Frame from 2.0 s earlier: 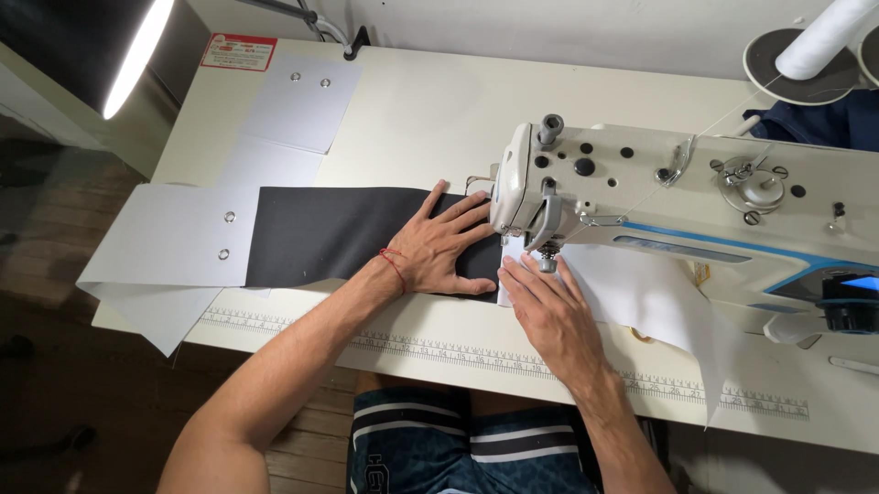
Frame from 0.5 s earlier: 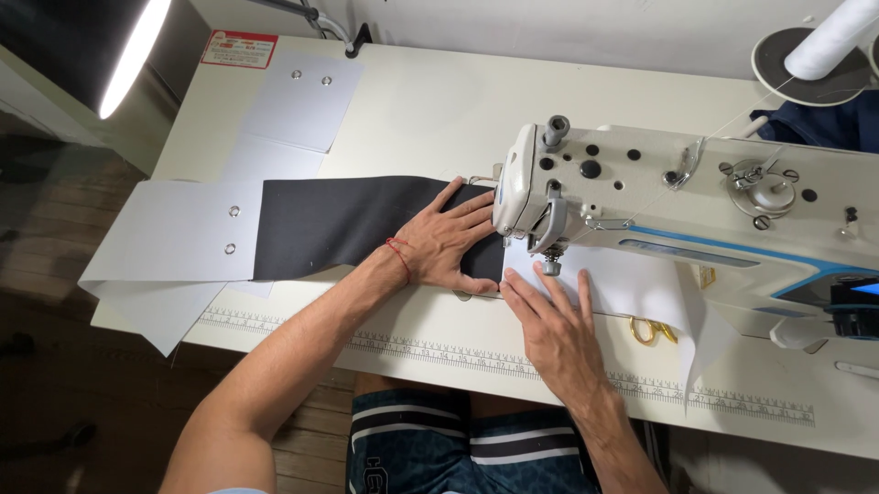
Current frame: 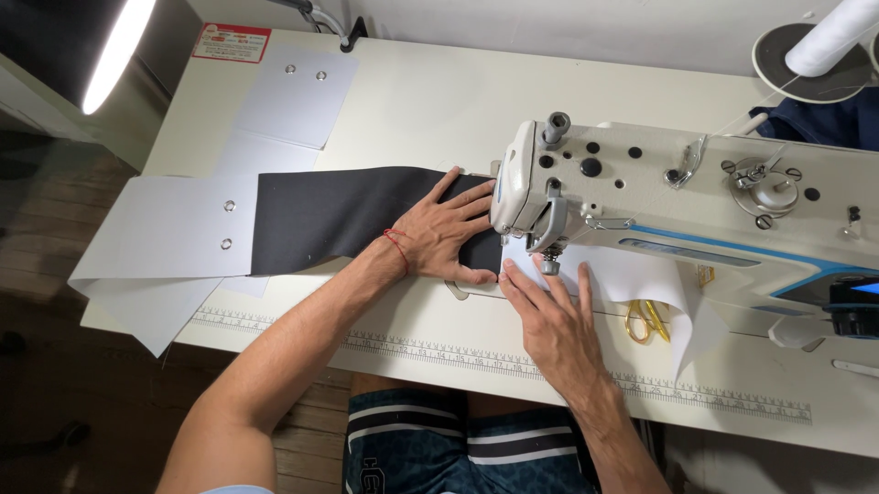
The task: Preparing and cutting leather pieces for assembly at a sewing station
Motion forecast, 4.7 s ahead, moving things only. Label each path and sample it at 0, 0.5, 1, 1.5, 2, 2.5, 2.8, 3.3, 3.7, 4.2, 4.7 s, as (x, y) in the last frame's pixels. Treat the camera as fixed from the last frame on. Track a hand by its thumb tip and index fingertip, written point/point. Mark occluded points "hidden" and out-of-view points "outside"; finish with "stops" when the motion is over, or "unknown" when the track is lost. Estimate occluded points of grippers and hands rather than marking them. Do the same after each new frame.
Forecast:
black and white sewn leather strip: (371, 213) (372, 206) (375, 194) (382, 188) (382, 186) (382, 179) (384, 179) (384, 173) (387, 174) (383, 172) (384, 180)
left hand: (494, 280)/(510, 212) (495, 270)/(514, 200) (497, 259)/(516, 191) (495, 245)/(515, 204) (496, 244)/(515, 198) (496, 237)/(513, 196) stops
right hand: (524, 304)/(501, 278) (529, 298)/(503, 271) (531, 290)/(505, 258) (531, 284)/(507, 249) (530, 284)/(511, 249) (595, 306)/(587, 295) (739, 342)/(774, 330) (721, 339)/(778, 321) (726, 345)/(753, 323) (733, 353)/(775, 340) (664, 347)/(672, 331)

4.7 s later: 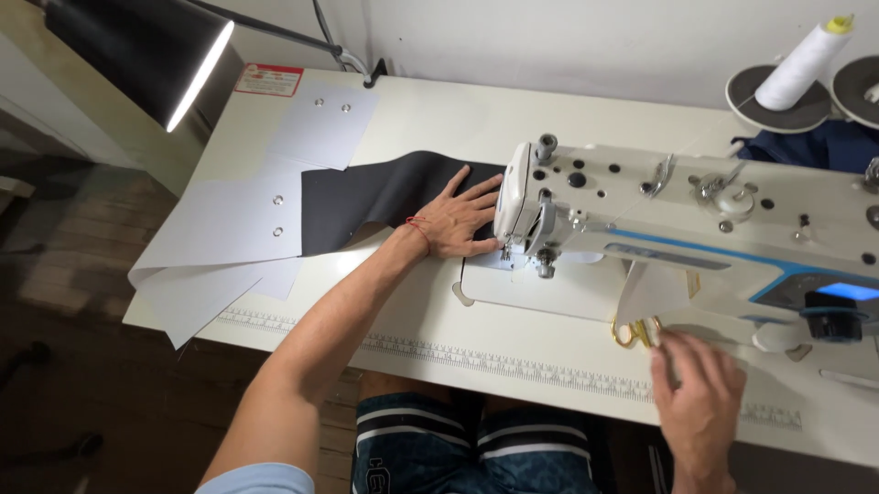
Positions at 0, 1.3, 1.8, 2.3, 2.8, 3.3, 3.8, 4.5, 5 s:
black and white sewn leather strip: (401, 196) (411, 236) (393, 256) (381, 258) (372, 256) (369, 258) (355, 249) (368, 232) (368, 232)
gold-handled scissors: (636, 329) (613, 365) (482, 350) (447, 286) (450, 259) (390, 249) (375, 210) (488, 312) (563, 311)
left hand: (501, 243)/(512, 214) (476, 168)/(461, 162) (425, 173)/(389, 186) (396, 170)/(372, 189) (377, 171)/(384, 171) (369, 166)/(373, 163) (365, 163)/(363, 155) (233, 248)/(228, 245) outside
right hand: (657, 351)/(664, 336) (621, 421)/(632, 372) (495, 385)/(460, 368) (464, 289)/(426, 314) (451, 265)/(432, 283) (407, 262)/(383, 292) (378, 217)/(366, 244) (502, 366)/(497, 353) unknown

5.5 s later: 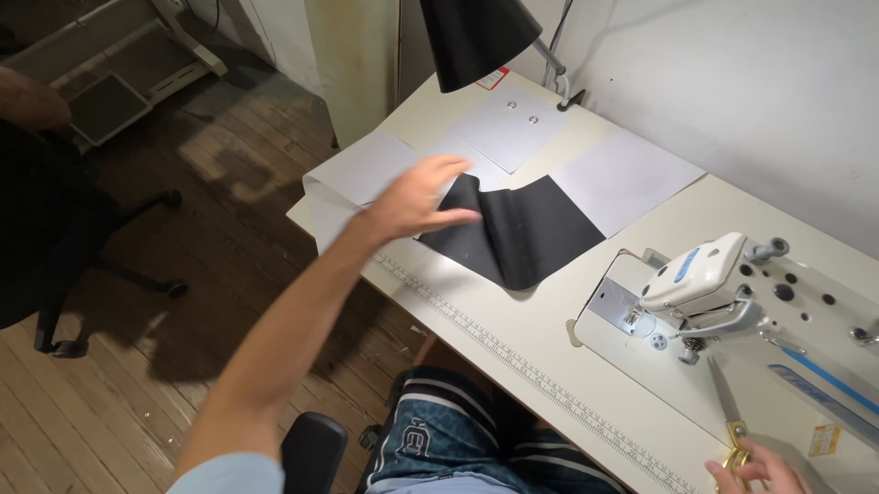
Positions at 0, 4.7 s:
black and white sewn leather strip: (511, 236) (250, 489)
left hand: (473, 219)/(471, 166) outside
right hand: (707, 471)/(742, 439) (391, 453)/(395, 361)

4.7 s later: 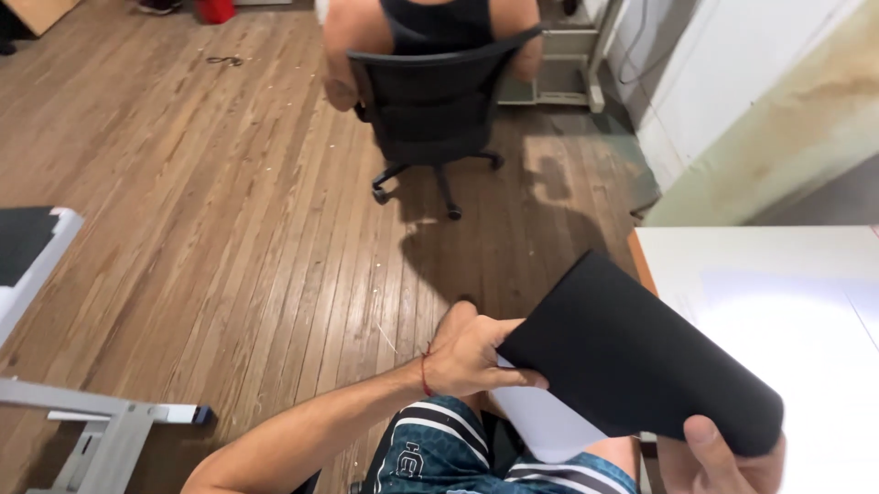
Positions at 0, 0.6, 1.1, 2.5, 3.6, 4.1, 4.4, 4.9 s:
black and white sewn leather strip: (639, 354) (689, 390) (706, 249) outside stops
white leather strip with two eyelets: (810, 302) (810, 302) (810, 302) (878, 441) hidden hidden hidden hidden
left hand: (545, 382)/(546, 344) (574, 400)/(570, 389) (654, 266)/(689, 215) (608, 271)/(616, 256) (27, 406)/(22, 407) outside outside outside
right hand: (703, 435)/(754, 386) (742, 468)/(783, 446) (723, 330)/(752, 322) (676, 464)/(738, 458) unknown

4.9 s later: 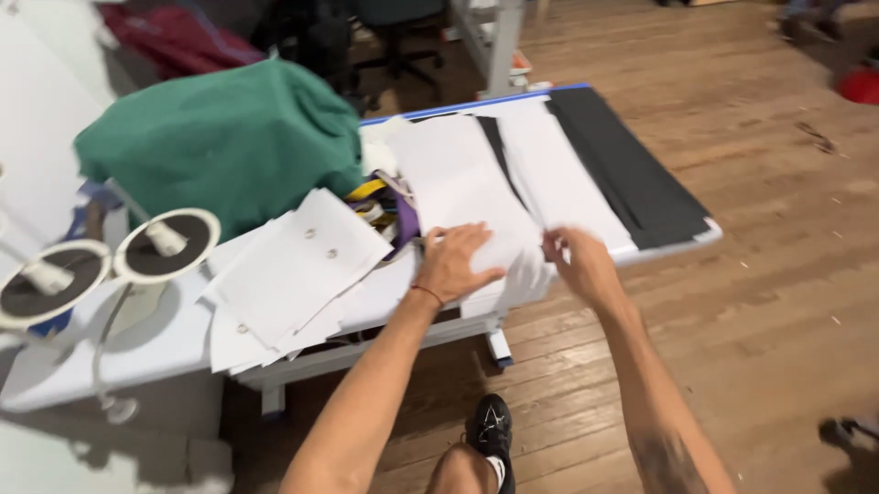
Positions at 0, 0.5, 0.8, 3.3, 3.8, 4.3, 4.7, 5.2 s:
plain white leather piece: (460, 192) (447, 184) (455, 176) outside outside stops
left hand: (506, 272)/(492, 233) (490, 251)/(486, 240) (473, 230)/(472, 236) outside outside unknown
right hand: (548, 250)/(547, 236) (490, 168)/(511, 163) (497, 167)/(511, 166) unknown

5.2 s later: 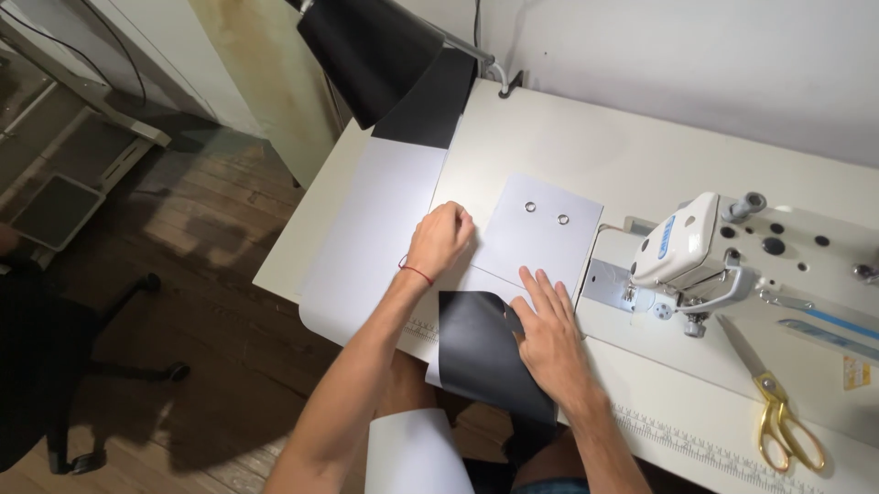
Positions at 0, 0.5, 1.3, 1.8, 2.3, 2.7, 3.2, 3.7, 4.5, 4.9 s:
white leather strip with two eyelets: (522, 279) (526, 279) (524, 278) (527, 293) (524, 308) (525, 304) (525, 302) (520, 304) (521, 306) (514, 310)
black leather piece: (488, 357) (490, 357) (485, 359) (484, 373) (491, 387) (493, 380) (491, 376) (492, 378) (495, 384) (493, 393)
left hand: (469, 219)/(462, 224) (481, 213)/(471, 205) (450, 179)/(440, 187) (204, 280)/(197, 288) (490, 310)/(480, 295) (472, 296)/(471, 299) (468, 287)/(480, 273) (448, 301)/(464, 301) (501, 241)/(503, 211) (507, 260)/(504, 205)
right hand: (508, 318)/(513, 314) (536, 348)/(518, 325) (539, 352)/(518, 333) (514, 351)/(504, 346) (505, 365)/(512, 363) (507, 361)/(511, 356) (509, 357)/(509, 352) (509, 357)/(509, 353) (512, 361)/(513, 359) (508, 371)/(513, 372)

